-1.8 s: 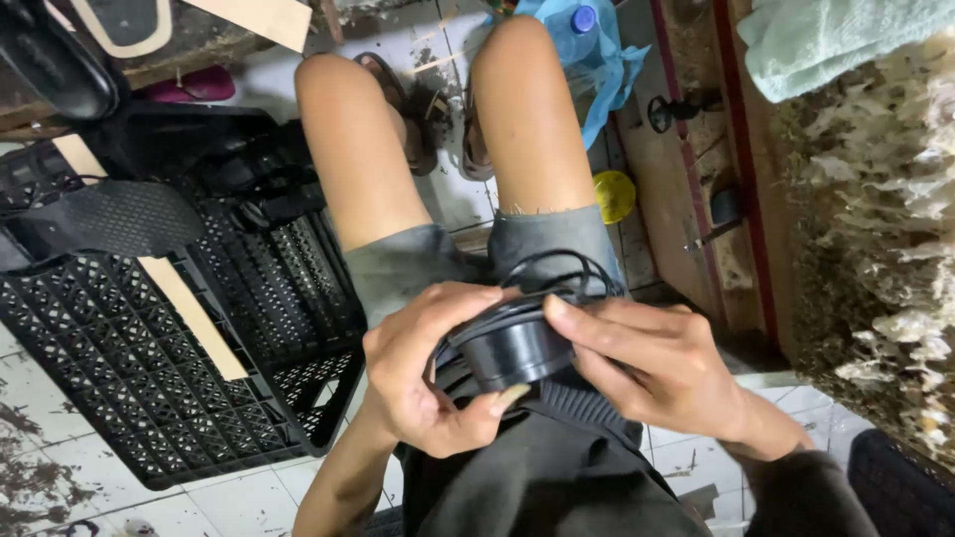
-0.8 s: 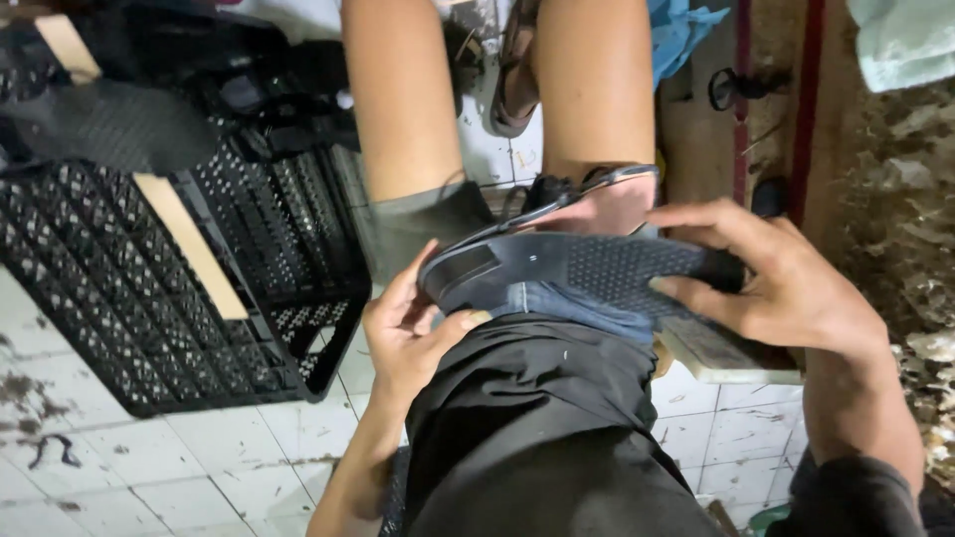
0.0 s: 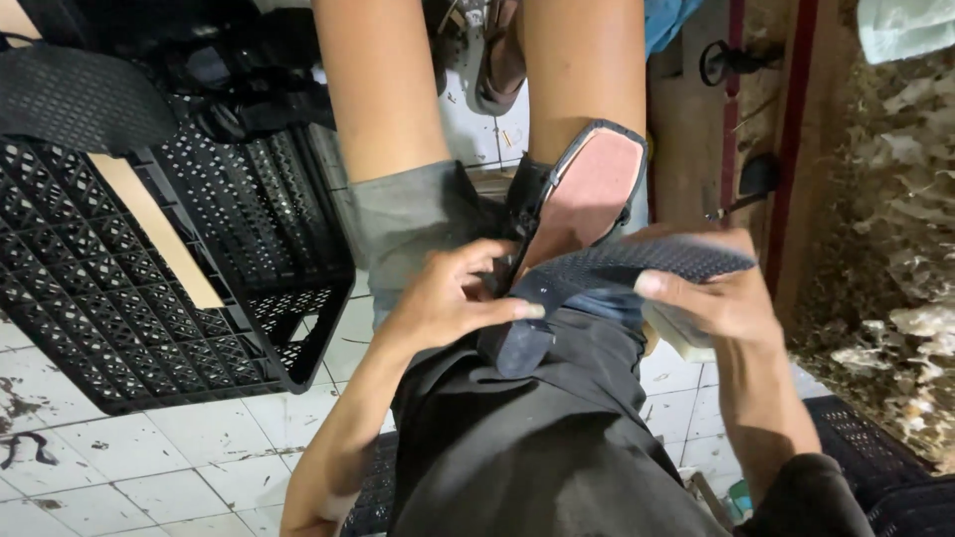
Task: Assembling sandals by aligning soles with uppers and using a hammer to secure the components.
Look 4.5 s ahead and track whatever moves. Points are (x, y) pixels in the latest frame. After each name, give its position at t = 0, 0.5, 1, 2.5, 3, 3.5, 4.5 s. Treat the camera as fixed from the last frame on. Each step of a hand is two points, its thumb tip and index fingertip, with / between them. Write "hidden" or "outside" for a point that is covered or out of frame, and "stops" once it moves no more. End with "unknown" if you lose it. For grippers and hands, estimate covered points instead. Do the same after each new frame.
black heeled sandal with textured sole: (575, 254) (572, 263) (575, 252) (588, 237) (592, 233) (593, 248) (597, 285)
left hand: (533, 310)/(525, 248) (535, 321)/(520, 294) (545, 307)/(525, 299) (558, 274)/(518, 278) (559, 272)/(527, 278) (573, 271)/(552, 250) (578, 300)/(568, 249)
right hand: (626, 292)/(625, 269) (563, 284)/(580, 265) (563, 263)/(584, 247) (582, 250)/(599, 245) (619, 208)/(627, 181) (617, 240)/(638, 218) (640, 274)/(657, 247)

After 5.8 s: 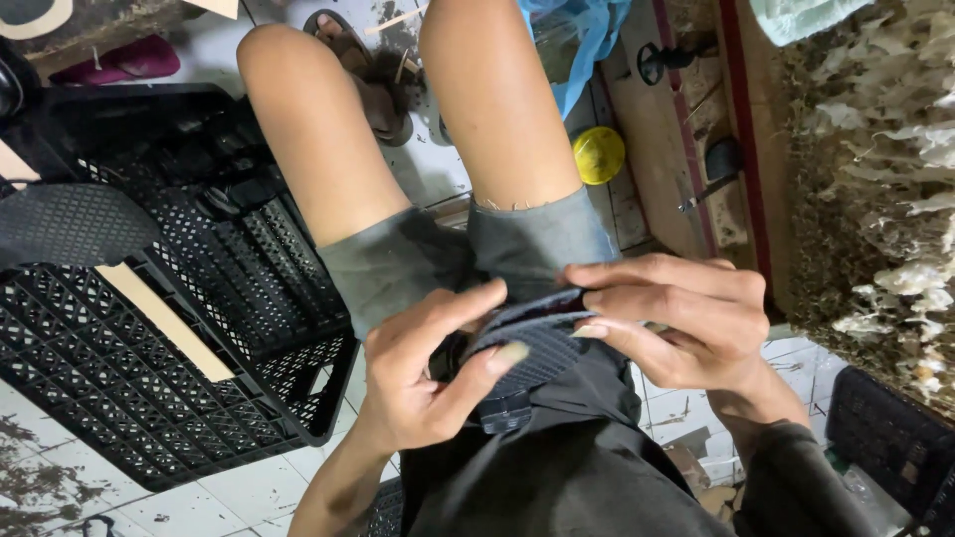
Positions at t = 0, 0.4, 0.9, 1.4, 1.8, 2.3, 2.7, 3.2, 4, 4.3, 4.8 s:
black heeled sandal with textured sole: (525, 351) (523, 357) (526, 371) (505, 385) (492, 379) (443, 364) (390, 290) (394, 233) (403, 227) (413, 230) (426, 226)
left hand: (515, 350)/(502, 292) (501, 348)/(493, 313) (501, 366)/(498, 333) (505, 353)/(510, 342) (468, 332)/(476, 343) (392, 311)/(404, 339) (254, 305)/(279, 284) (385, 268)/(363, 224) (388, 249)/(383, 232) (415, 255)/(397, 223) (417, 242)/(400, 245)
right hand: (584, 326)/(588, 306) (568, 343)/(586, 318) (573, 353)/(587, 299) (530, 356)/(531, 332) (493, 349)/(496, 327) (445, 340)/(454, 320) (465, 374)/(471, 268) (397, 249)/(407, 243) (401, 249)/(406, 228) (420, 242)/(424, 235) (444, 235)/(447, 225)

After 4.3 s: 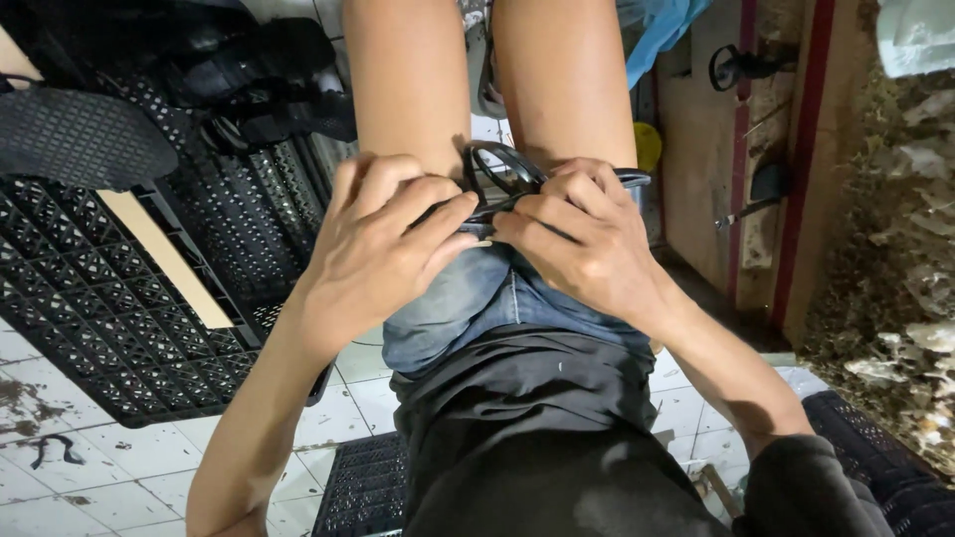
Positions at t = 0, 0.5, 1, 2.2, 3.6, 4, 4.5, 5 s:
black heeled sandal with textured sole: (485, 209) (504, 208) (512, 211) (537, 215) (536, 220) stops
left hand: (475, 235)/(468, 198) (490, 224)/(470, 224) (485, 225)/(499, 216) (526, 219)/(531, 225) (534, 238)/(531, 225) (534, 244)/(531, 232) stops
right hand: (493, 225)/(500, 218) (522, 221)/(531, 212) (525, 226)/(540, 221) (594, 251)/(611, 184) (610, 252)/(606, 214) (606, 251)/(599, 214) (604, 247)/(593, 214) (598, 261)/(619, 191)

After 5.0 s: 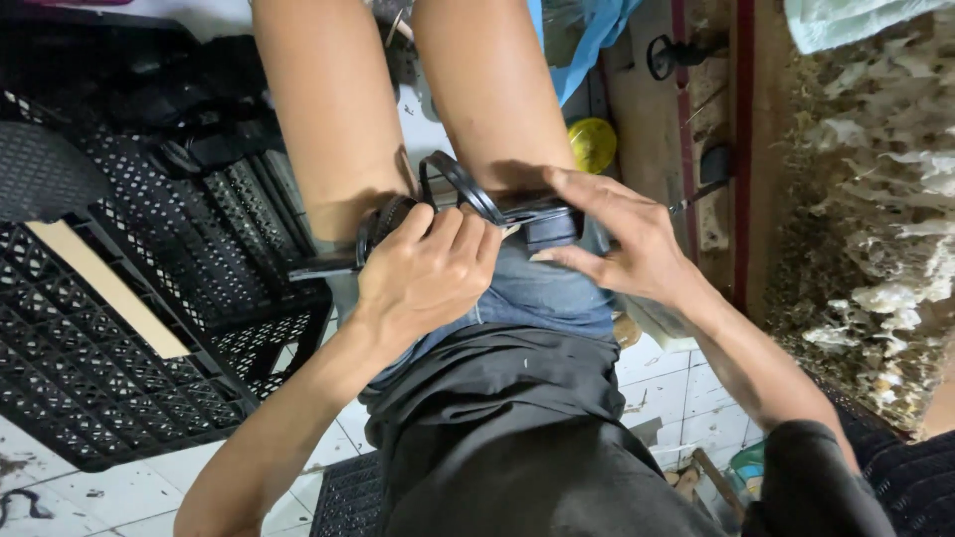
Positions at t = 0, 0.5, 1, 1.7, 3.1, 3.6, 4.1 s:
black heeled sandal with textured sole: (470, 219) (465, 215) (461, 219) (430, 193) (622, 165) (542, 156) (518, 218)
left hand: (470, 241)/(472, 229) (474, 236)/(476, 225) (469, 236)/(472, 230) (466, 244)/(481, 224) (545, 333)/(491, 275) (471, 286)/(470, 314) (483, 299)/(444, 277)
right hand: (538, 251)/(548, 180) (523, 242)/(521, 201) (527, 247)/(517, 211) (531, 243)/(538, 187) (559, 308)/(561, 242) (568, 278)/(548, 268) (512, 286)/(527, 294)

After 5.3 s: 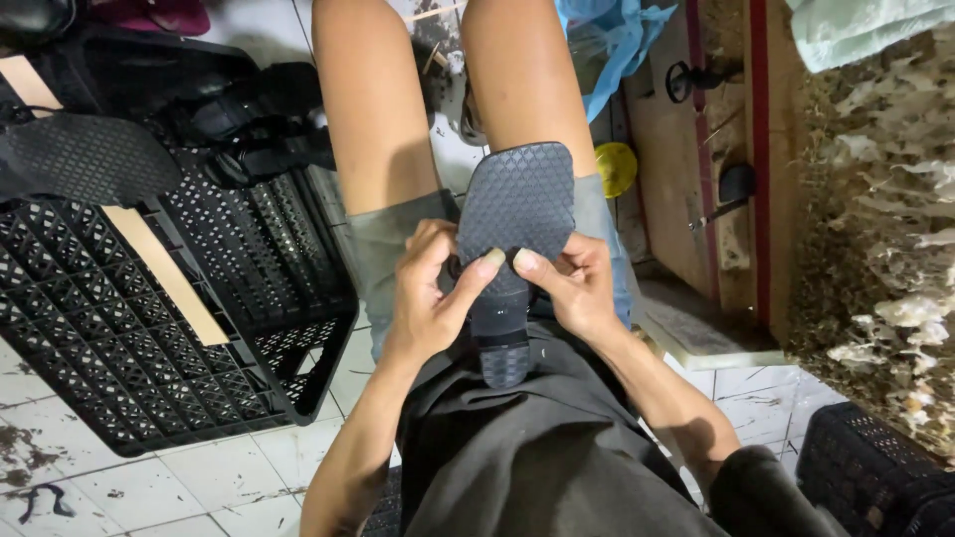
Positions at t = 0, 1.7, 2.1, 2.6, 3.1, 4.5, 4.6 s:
black heeled sandal with textured sole: (510, 254) outside outside outside (925, 77) (695, 32) (657, 28)
left hand: (496, 259)/(456, 277) outside outside outside outside outside outside
right hand: (523, 257)/(524, 255) outside outside outside outside outside outside

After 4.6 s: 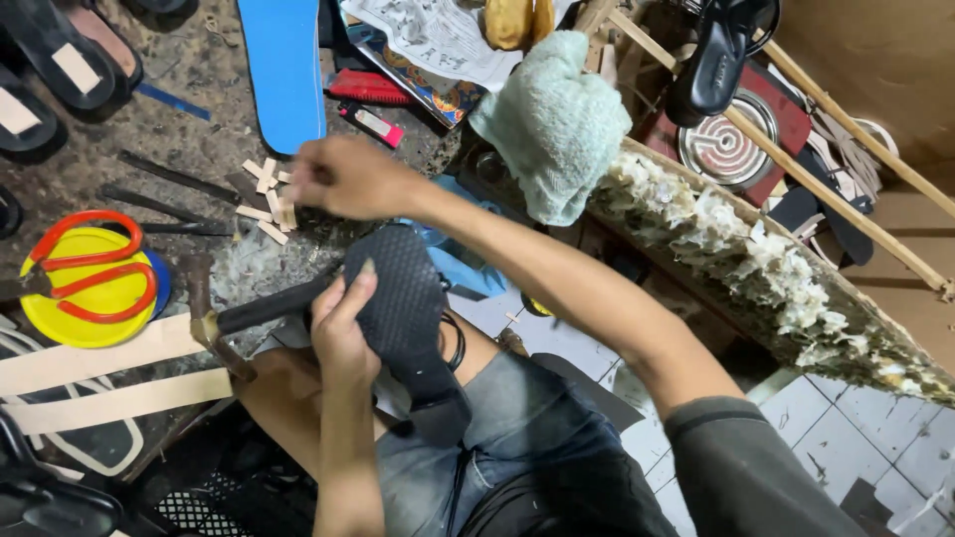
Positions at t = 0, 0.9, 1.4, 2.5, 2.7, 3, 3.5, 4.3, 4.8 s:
black heeled sandal with textured sole: (410, 325) (695, 227) (703, 212) (691, 220) (685, 230) (578, 362) (417, 520) (401, 487) (412, 488)
hammer with black handle: (242, 316) (242, 316) (242, 316) (242, 316) (242, 316) (242, 316) (242, 316) (476, 400) (481, 430)
black strappy sandal upper: (713, 57) (751, 37) (769, 39) (769, 105) (769, 105) (769, 105) (769, 105) hidden hidden
loose black sandal sole: hidden hidden hidden (725, 49) (733, 54) (713, 82) (713, 82) hidden hidden
left hand: (371, 268)/(364, 259) (724, 142)/(724, 138) (736, 128)/(733, 120) (725, 139)/(723, 130) (699, 161)/(701, 152) (549, 306)/(552, 310) (361, 526)/(372, 440) (394, 487)/(352, 411) (406, 479)/(363, 404)
right hand: (292, 198)/(302, 194) (672, 93)/(731, 35) (724, 54)/(778, 14) (724, 109)/(705, 54) (692, 103)/(726, 47) (594, 281)/(573, 272) (357, 466)/(355, 465) (418, 464)/(403, 436) (411, 489)/(398, 467)

